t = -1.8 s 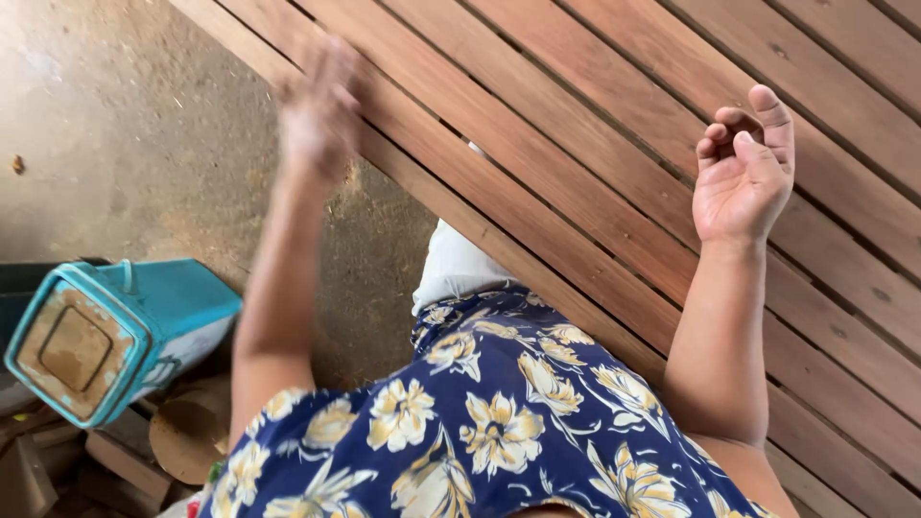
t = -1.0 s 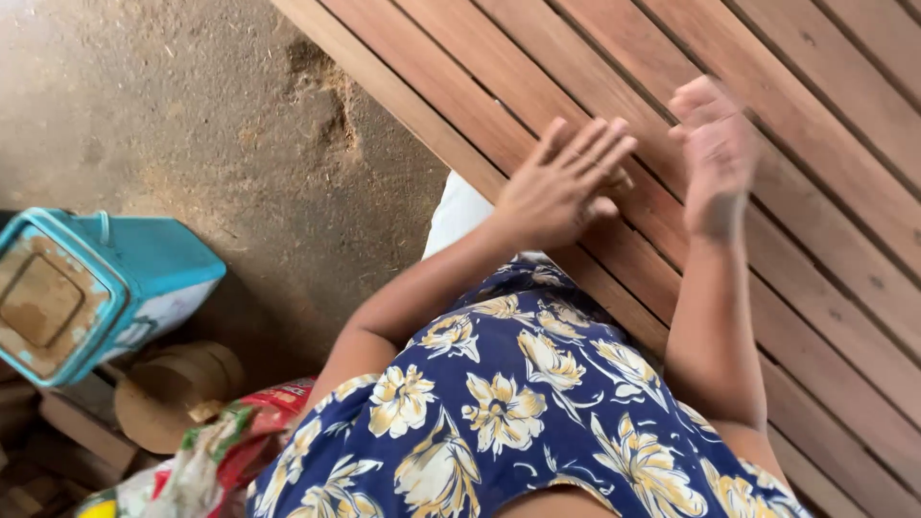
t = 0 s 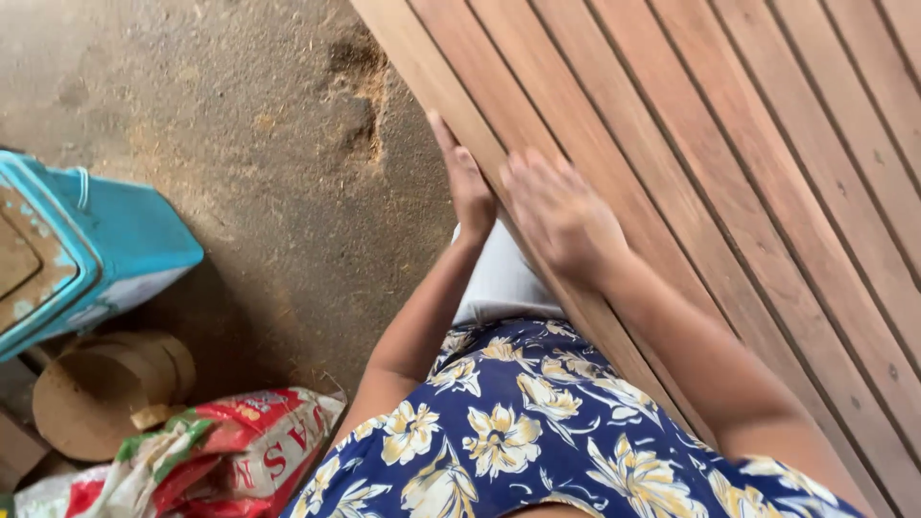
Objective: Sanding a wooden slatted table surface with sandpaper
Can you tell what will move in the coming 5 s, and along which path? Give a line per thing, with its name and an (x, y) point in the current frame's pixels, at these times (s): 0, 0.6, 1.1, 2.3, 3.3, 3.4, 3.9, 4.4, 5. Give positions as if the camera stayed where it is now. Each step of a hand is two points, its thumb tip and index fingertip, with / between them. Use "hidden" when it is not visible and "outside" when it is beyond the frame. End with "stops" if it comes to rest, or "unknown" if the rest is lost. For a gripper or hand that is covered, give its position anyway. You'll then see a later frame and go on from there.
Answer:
folded piece of tan sandpaper: hidden (438, 122) (559, 159) (599, 108) outside outside outside outside outside
left hand: (462, 145)/(432, 114) (408, 97)/(403, 56) (574, 159)/(543, 99) (605, 129)/(603, 56) outside outside outside outside outside
right hand: (521, 212)/(505, 171) (443, 101)/(434, 52) (697, 132)/(697, 89) (714, 111)/(731, 77) (705, 123)/(723, 81) (704, 127)/(722, 85) (712, 122)/(733, 83) (721, 120)/(745, 81) (847, 146)/(867, 135)

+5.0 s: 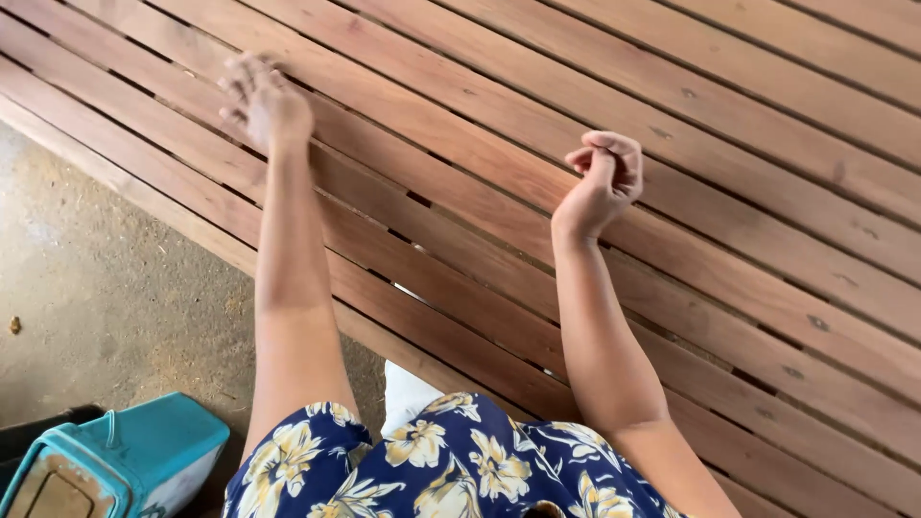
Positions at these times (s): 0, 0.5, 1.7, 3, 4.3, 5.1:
folded piece of tan sandpaper: (271, 68) hidden (546, 300) hidden hidden (353, 215)
left hand: (281, 72)/(258, 45) (465, 117)/(487, 66) (502, 319)/(545, 272) (572, 295)/(603, 252) (301, 154)/(305, 108) (346, 218)/(342, 176)
right hand: (600, 155)/(598, 147) (688, 154)/(714, 143) (637, 156)/(658, 132) (612, 140)/(607, 123) (612, 136)/(609, 102) (608, 137)/(598, 112)

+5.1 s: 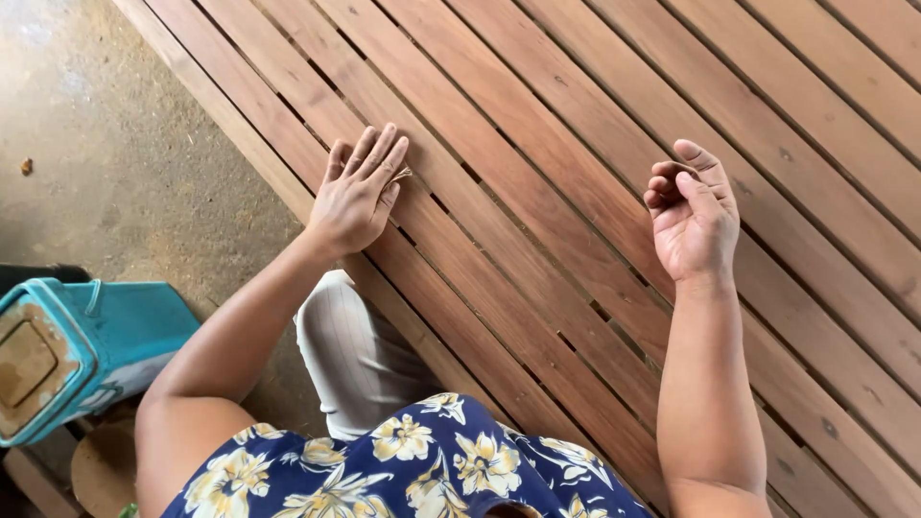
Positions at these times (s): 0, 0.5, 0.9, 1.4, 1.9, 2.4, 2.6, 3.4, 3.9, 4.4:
folded piece of tan sandpaper: (397, 173) (506, 219) (611, 264) (651, 304) (687, 339) (560, 181) (674, 266) (822, 417) (513, 99) (680, 192)
left hand: (389, 173)/(398, 129) (371, 115)/(390, 61) (617, 280)/(631, 212) (580, 188)/(597, 135) (541, 115)/(557, 84) (484, 27)/(507, 19) (491, 27)/(513, 19) (496, 33)/(506, 14) (452, 20)/(482, 1) (448, 18)/(488, 2)
right hand: (684, 176)/(683, 147) (683, 171)/(686, 139) (681, 165)/(712, 125) (534, 275)/(541, 225) (661, 314)/(722, 322) (553, 175)/(602, 148) (628, 259)/(713, 256) (799, 419)/(808, 409) (540, 132)/(548, 112) (678, 205)/(653, 192)

